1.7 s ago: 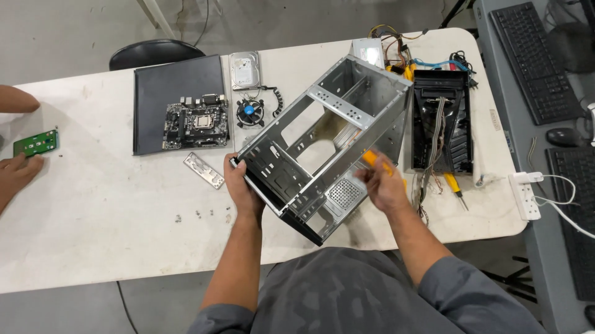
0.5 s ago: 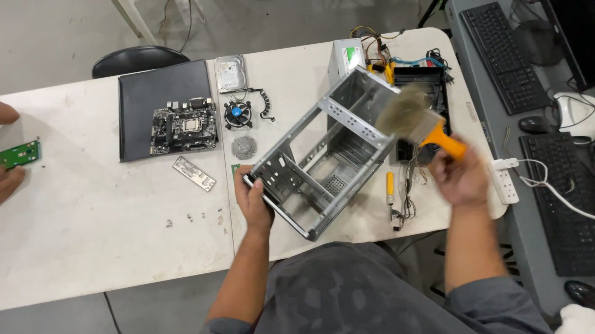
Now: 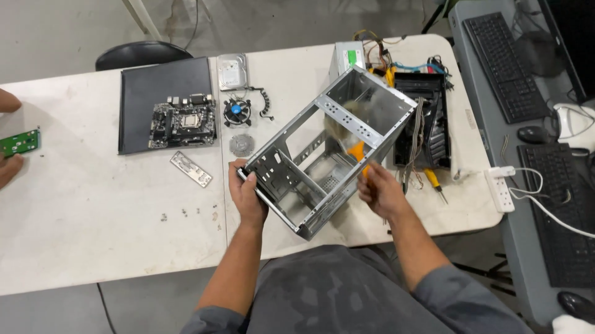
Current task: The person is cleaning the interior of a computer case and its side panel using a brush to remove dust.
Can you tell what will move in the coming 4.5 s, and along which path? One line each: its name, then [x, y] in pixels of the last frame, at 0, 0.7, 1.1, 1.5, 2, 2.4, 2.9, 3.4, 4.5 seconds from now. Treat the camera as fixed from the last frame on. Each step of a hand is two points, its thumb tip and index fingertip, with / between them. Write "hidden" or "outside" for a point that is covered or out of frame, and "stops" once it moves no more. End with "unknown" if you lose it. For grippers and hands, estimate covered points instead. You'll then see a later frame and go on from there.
open metal computer case: [327, 150] [347, 167] [343, 162] [348, 166] [351, 170] [353, 170] [353, 171] [351, 164] [328, 191]
orange-handled paintbrush: [353, 146] [353, 193] [326, 172] [340, 167] [357, 175] [328, 179] [324, 176] [343, 191] [398, 248]
left hand: [256, 172]/[252, 171] [265, 176]/[262, 174] [262, 168]/[259, 167] [266, 172]/[262, 170] [265, 176]/[262, 171] [266, 175]/[264, 172] [266, 175]/[265, 173] [266, 170]/[264, 170] [266, 163]/[263, 165]
right hand: [372, 169]/[370, 162] [362, 204]/[360, 201] [325, 188]/[323, 175] [342, 162]/[344, 158] [367, 157]/[365, 166] [327, 183]/[329, 179] [326, 179]/[328, 184] [341, 198]/[342, 203] [410, 256]/[396, 245]

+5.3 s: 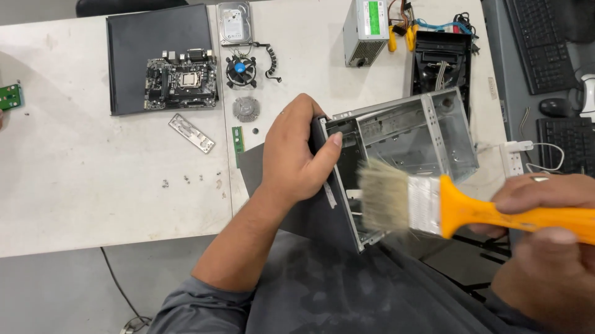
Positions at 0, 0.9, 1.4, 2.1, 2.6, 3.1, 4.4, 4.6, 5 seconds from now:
open metal computer case: [367, 172] [364, 169] [358, 176] [357, 171] [361, 166] [321, 153] [334, 155] [335, 151] [343, 151]
orange-handled paintbrush: [460, 209] [399, 192] [393, 205] [409, 132] [468, 138] [518, 134] [377, 165] [390, 157] [384, 183]
left hand: [336, 133]/[318, 129] [342, 138]/[323, 131] [342, 145]/[325, 134] [320, 133]/[312, 136] [301, 134]/[293, 134] [228, 153]/[230, 151] [238, 162]/[238, 160] [244, 157]/[244, 155] [289, 229]/[270, 232]
right hand: [549, 221]/[506, 201] [406, 200]/[393, 189] [403, 220]/[387, 210] [420, 117]/[417, 119] [576, 137]/[554, 144] outside/[556, 106] [393, 167]/[382, 170] [398, 174]/[392, 173] [394, 195]/[386, 182]

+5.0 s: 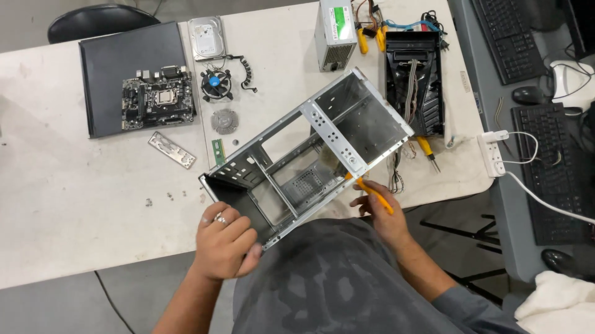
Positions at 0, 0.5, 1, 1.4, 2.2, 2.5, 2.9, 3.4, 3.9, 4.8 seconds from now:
open metal computer case: [307, 158] [309, 138] [299, 137] [307, 133] [304, 129] [306, 129] [306, 129] [305, 133] [288, 133] [277, 133]
orange-handled paintbrush: [361, 184] [306, 212] [352, 153] [339, 110] [360, 121] [350, 134] [344, 139] [361, 160] [355, 158] [341, 149]
left hand: [256, 242]/[241, 245] [262, 192]/[255, 208] [256, 183]/[249, 203] [271, 189]/[264, 207] [271, 182]/[267, 203] [276, 184]/[269, 203] [271, 177]/[268, 198] [274, 172]/[272, 195] [231, 161]/[233, 193] [229, 166]/[228, 196]
right hand: [371, 195]/[363, 183] [321, 214]/[317, 215] [352, 161]/[354, 155] [335, 126]/[326, 132] [358, 139]/[341, 151] [333, 167]/[337, 177] [344, 158]/[343, 166] [366, 180]/[358, 184] [366, 181]/[359, 168] [340, 151]/[346, 150]

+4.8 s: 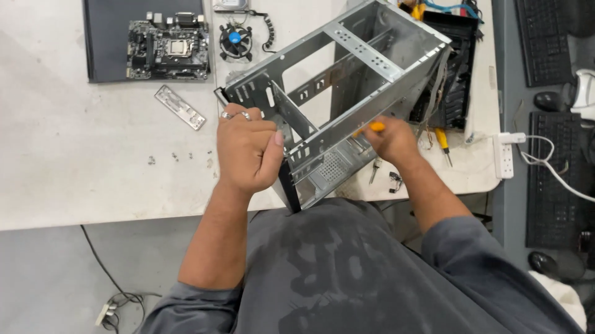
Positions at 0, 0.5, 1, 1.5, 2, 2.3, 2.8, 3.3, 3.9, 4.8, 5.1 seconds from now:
open metal computer case: [333, 102] [332, 108] [321, 113] [321, 111] [330, 108] [342, 110] [346, 113] [352, 122] [306, 127] [342, 74] [343, 75]
orange-handled paintbrush: [368, 130] [366, 146] [316, 163] [331, 172] [349, 177] [340, 175] [386, 151] [395, 147] [417, 179] [471, 178] [424, 158]
left hand: [277, 131]/[268, 164] [265, 127]/[261, 163] [252, 118]/[247, 159] [253, 119]/[247, 158] [264, 117]/[260, 159] [286, 124]/[276, 164] [296, 127]/[288, 163] [304, 101]/[295, 144] outside outside [313, 92]/[316, 66]
right hand: [368, 132]/[373, 132] [364, 128]/[369, 131] [314, 161]/[315, 157] [333, 163]/[335, 163] [357, 180]/[352, 175] [328, 181]/[333, 178] [381, 146]/[381, 145] [409, 143]/[404, 145] [463, 179]/[436, 182] [539, 183]/[511, 190] [486, 154]/[452, 170]

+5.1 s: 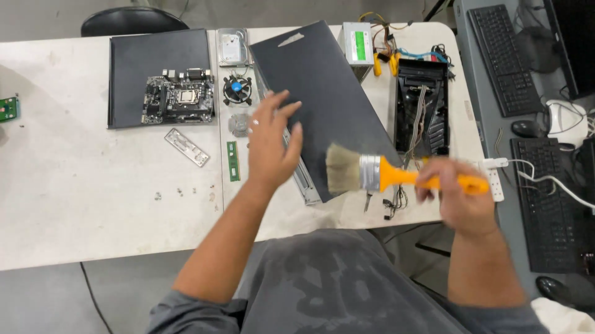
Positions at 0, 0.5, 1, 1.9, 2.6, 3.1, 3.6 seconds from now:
open metal computer case: [321, 111] [318, 114] [316, 106] [324, 113] [334, 110] [354, 108] [369, 112]
orange-handled paintbrush: [395, 176] [378, 165] [338, 152] [348, 68] [388, 220] [390, 210] [427, 202]
left hand: [297, 126]/[299, 106] [285, 133]/[284, 104] [294, 185]/[285, 133] [310, 176]/[295, 139] [326, 175]/[313, 136] [396, 176]/[391, 136] [402, 159]/[393, 130]
right hand: [444, 170]/[421, 186] [419, 161]/[398, 177] [340, 99]/[358, 136] [343, 30]/[350, 35] [406, 211]/[388, 229] [411, 220]/[394, 211] [453, 202]/[432, 209]

